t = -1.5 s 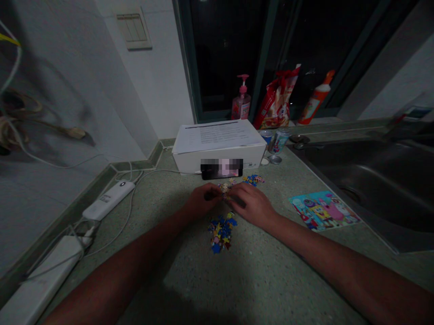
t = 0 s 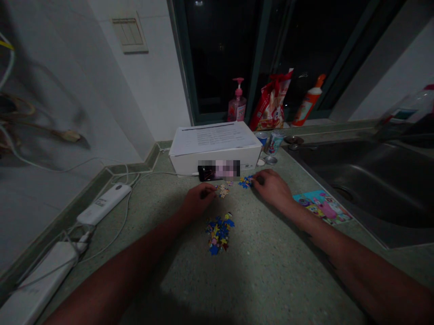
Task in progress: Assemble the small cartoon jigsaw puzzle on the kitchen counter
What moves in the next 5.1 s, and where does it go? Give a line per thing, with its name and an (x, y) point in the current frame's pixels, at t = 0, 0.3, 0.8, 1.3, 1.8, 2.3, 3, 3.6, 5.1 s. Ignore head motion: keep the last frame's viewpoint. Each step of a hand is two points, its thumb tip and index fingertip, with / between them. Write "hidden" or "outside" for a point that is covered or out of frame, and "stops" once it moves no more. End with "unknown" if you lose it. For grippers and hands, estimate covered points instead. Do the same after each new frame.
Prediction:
left hand: (213, 194)/(215, 192) (214, 194)/(215, 192) (216, 198)/(220, 195) (218, 200)/(221, 196) (219, 200)/(221, 198) (218, 200)/(221, 198) (221, 200)/(220, 201) (217, 197)/(218, 199) (217, 198)/(219, 197)
right hand: (254, 179)/(254, 180) (248, 183)/(244, 183) (228, 200)/(221, 193) (225, 202)/(221, 196) (225, 201)/(223, 197) (226, 199)/(226, 198) (228, 200)/(225, 200) (229, 197)/(224, 194) (228, 197)/(226, 195)

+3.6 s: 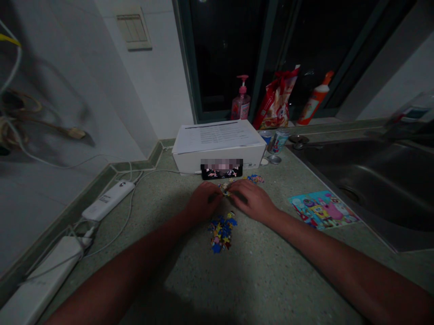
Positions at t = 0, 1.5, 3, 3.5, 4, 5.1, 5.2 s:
small jigsaw piece: (227, 193) (228, 192) (239, 184) (253, 179) hidden hidden hidden
right hand: (231, 195)/(227, 193) (231, 196)/(229, 193) (242, 187)/(238, 183) (256, 180)/(254, 180) (234, 196)/(233, 191) (234, 198)/(233, 194) (234, 198)/(233, 195)

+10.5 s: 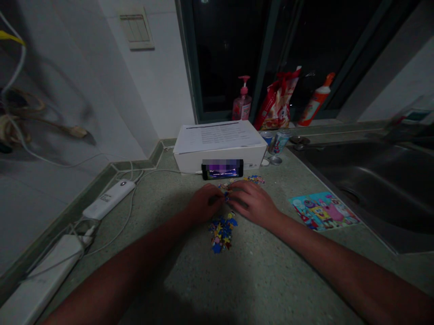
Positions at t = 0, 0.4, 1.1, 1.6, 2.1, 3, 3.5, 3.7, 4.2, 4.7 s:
left hand: (222, 198)/(222, 201) (222, 199)/(222, 201) (218, 196)/(223, 192) (221, 201)/(228, 200) (216, 196)/(221, 193) (214, 194)/(219, 190) (217, 196)/(222, 192) (222, 198)/(224, 195) (221, 197)/(222, 198) (221, 196)/(221, 198)
right hand: (230, 201)/(228, 197) (230, 203)/(227, 197) (254, 181)/(254, 181) (234, 200)/(229, 196) (231, 205)/(228, 205) (232, 196)/(230, 193) (233, 195)/(232, 194) (233, 197)/(231, 199) (231, 198)/(229, 198) (229, 201)/(224, 196)

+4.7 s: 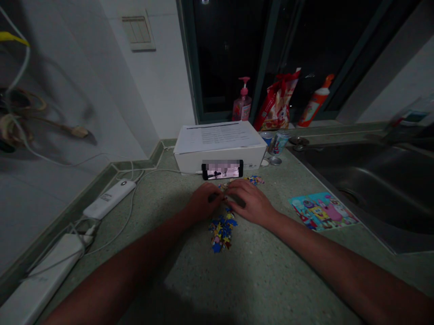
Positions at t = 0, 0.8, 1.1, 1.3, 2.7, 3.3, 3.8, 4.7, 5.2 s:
small jigsaw piece: (225, 194) (233, 190) (249, 179) (255, 178) hidden hidden hidden hidden hidden
right hand: (229, 201)/(224, 196) (235, 193)/(233, 186) (252, 179)/(252, 176) (257, 176)/(259, 178) (234, 198)/(230, 195) (233, 199)/(228, 198) (233, 199)/(227, 201) (234, 197)/(229, 196) (233, 198)/(226, 199)

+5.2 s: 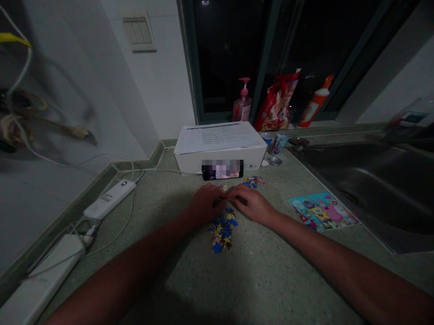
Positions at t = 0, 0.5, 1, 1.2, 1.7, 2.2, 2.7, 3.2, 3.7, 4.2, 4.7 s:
small jigsaw piece: (226, 196) (227, 197) (227, 197) (227, 197) (229, 195) (231, 193) (232, 191) (253, 179) (258, 180) (256, 180) hidden
left hand: (225, 200)/(225, 200) (221, 198)/(223, 198) (222, 198)/(223, 200) (221, 198)/(223, 200) (221, 195)/(223, 197) (218, 192)/(220, 194) stops
right hand: (233, 199)/(226, 199) (231, 200)/(227, 196) (233, 198)/(230, 198) (233, 198)/(231, 197) (234, 196)/(232, 196) (236, 193)/(232, 192) (238, 191)/(235, 191) (258, 176)/(258, 179) (262, 178)/(261, 181) (260, 180)/(261, 182) (232, 198)/(226, 192)

